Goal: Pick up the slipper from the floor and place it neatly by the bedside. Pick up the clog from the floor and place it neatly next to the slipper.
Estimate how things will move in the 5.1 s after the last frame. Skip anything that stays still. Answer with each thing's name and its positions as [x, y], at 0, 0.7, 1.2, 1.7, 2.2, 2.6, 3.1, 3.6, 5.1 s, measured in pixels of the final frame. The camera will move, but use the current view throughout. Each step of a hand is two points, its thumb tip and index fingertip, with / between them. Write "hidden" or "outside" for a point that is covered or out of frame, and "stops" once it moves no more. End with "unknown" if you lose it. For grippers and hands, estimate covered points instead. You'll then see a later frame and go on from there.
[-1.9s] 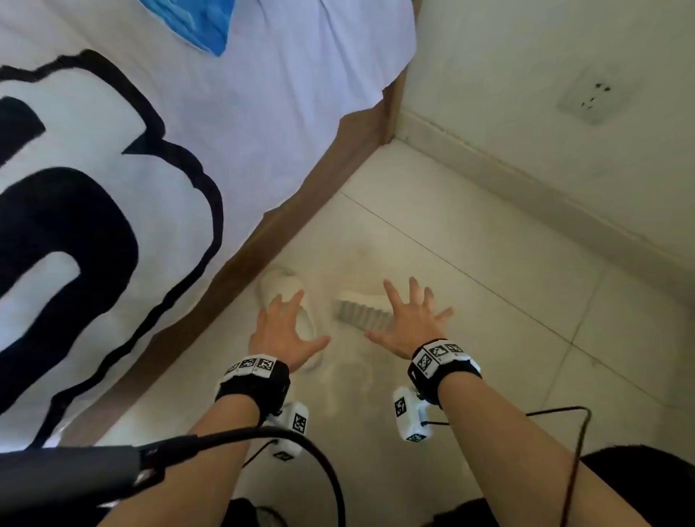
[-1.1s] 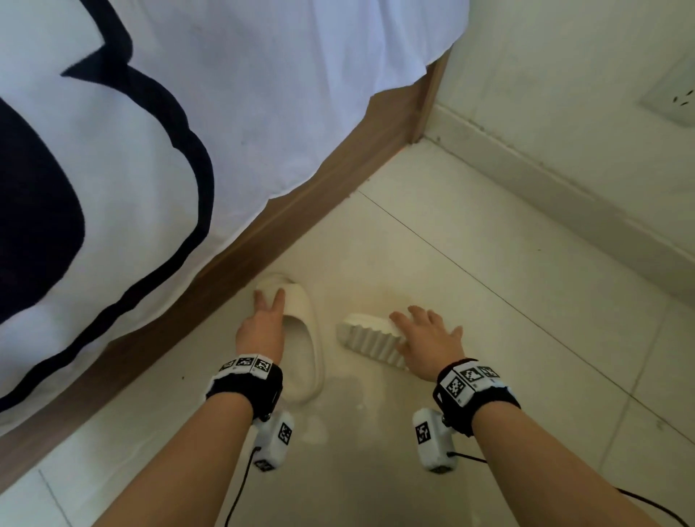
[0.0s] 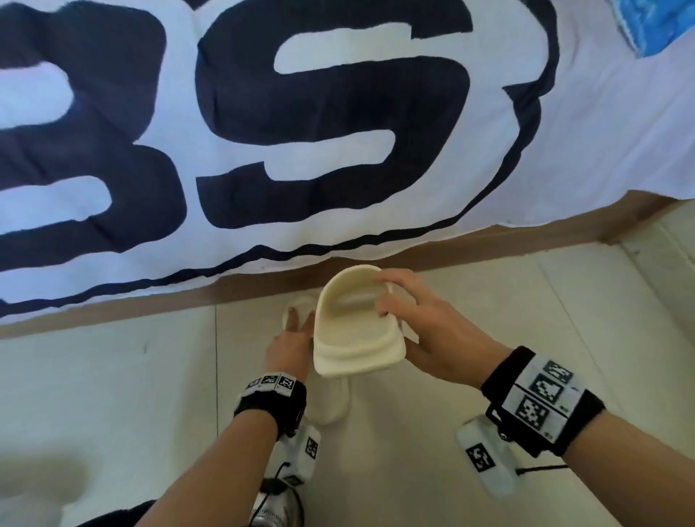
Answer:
cream slide slipper: [315, 364] [297, 294] [297, 294] [313, 353] [313, 350] [314, 349] [313, 350] [306, 324] [306, 324]
cream slide slipper: [357, 322] [306, 370] [252, 367] [247, 360] [261, 356] [264, 357] [266, 357] [261, 330] [261, 330]
left hand: [315, 338]/[323, 308] [243, 315]/[238, 291] [217, 344]/[223, 319] [220, 348]/[216, 321] [239, 346]/[235, 319] [240, 351]/[234, 320] [243, 355]/[232, 317] [144, 412]/[117, 382] outside
right hand: [385, 340]/[375, 318] [333, 364]/[324, 352] [283, 362]/[264, 358] [330, 347]/[328, 308] [321, 358]/[322, 316] [328, 354]/[323, 315] [335, 343]/[320, 311] [137, 406]/[110, 376] outside

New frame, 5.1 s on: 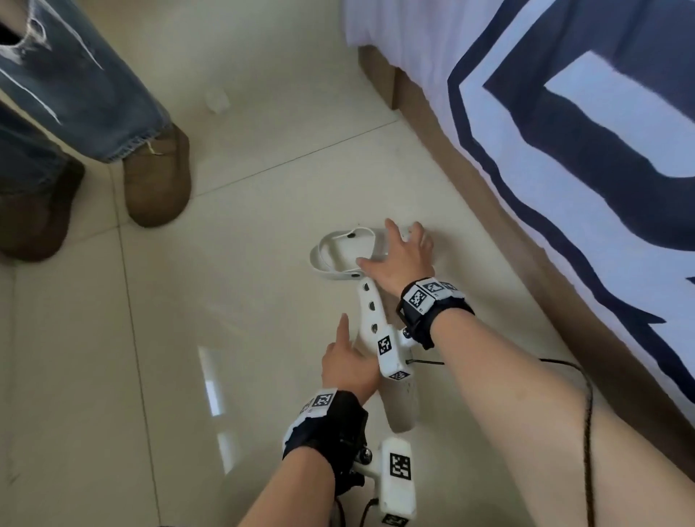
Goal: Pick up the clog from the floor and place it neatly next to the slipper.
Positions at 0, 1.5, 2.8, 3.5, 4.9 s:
white perforated clog: [369, 252] [624, 525] outside [582, 479] outside
white perforated clog: [386, 348] [538, 384] [565, 398] [567, 410] [579, 450]
left hand: [393, 344]/[347, 312] [541, 433]/[526, 383] [588, 442]/[601, 414] [569, 453]/[559, 398] [547, 505]/[559, 419]
right hand: [360, 263]/[389, 227] outside outside/[682, 497] [611, 476]/[608, 431] outside

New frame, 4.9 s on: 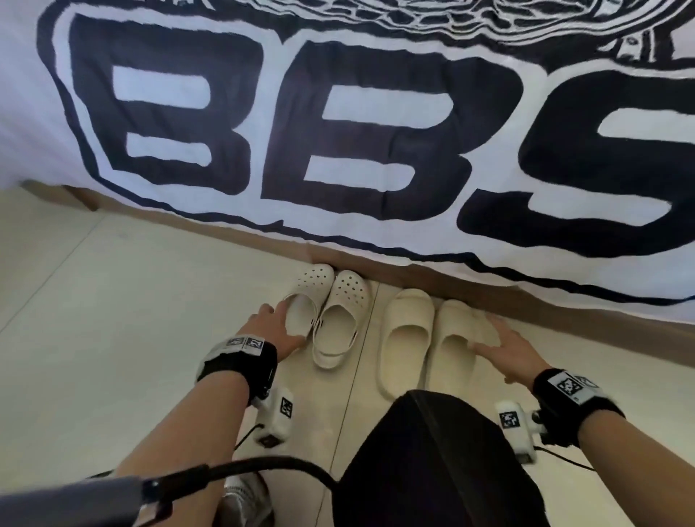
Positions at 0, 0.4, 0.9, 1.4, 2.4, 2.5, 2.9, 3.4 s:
cream slide slipper: [453, 350] [453, 359] [444, 356] [436, 353] stops
white perforated clog: [341, 318] [347, 320] [354, 327] [345, 323] [350, 315] [350, 315] [346, 315] [340, 319]
left hand: [305, 340]/[290, 300] [331, 347]/[330, 314] [338, 355]/[337, 328] [339, 357]/[326, 328] [334, 334]/[327, 315] [334, 335]/[326, 316] [341, 339]/[327, 314] [330, 344]/[323, 312]
right hand: [468, 344]/[484, 314] [464, 376]/[482, 339] [461, 365]/[473, 329] [448, 369]/[464, 335] [448, 362]/[462, 333] stops

